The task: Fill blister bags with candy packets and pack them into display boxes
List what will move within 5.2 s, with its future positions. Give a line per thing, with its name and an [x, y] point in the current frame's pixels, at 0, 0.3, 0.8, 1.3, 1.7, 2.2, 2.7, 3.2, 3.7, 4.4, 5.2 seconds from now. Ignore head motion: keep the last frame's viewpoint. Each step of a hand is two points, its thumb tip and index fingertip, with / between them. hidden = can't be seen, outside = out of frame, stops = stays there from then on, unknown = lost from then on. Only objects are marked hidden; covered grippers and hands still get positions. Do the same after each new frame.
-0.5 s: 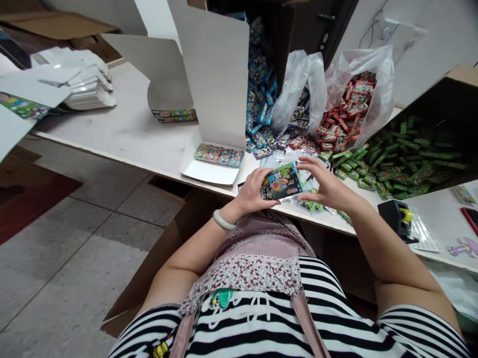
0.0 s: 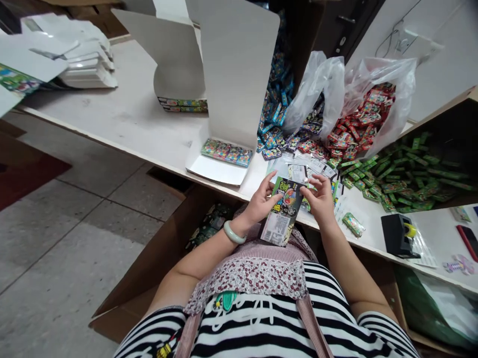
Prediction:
clear candy-filled blister bag with black and green card: [282, 211] [280, 217] [265, 227] [272, 234] [280, 234] [294, 222] [297, 216] [296, 206] [298, 204] [290, 206] [245, 130]
left hand: [281, 196]/[278, 173] [278, 207]/[276, 183] [261, 194]/[261, 183] [273, 202]/[268, 203] [275, 204]/[273, 206] [288, 208]/[287, 205] [290, 198]/[288, 195] [294, 184]/[291, 181] [297, 186]/[290, 185] [295, 187]/[287, 186] [240, 136]/[235, 128]
right hand: [302, 188]/[314, 177] [297, 198]/[307, 192] [282, 200]/[288, 191] [282, 208]/[288, 208] [295, 218]/[294, 213] [304, 206]/[304, 206] [305, 197]/[302, 198] [347, 195]/[346, 195] [339, 188]/[339, 193] [290, 181]/[296, 186] [318, 184]/[313, 187]

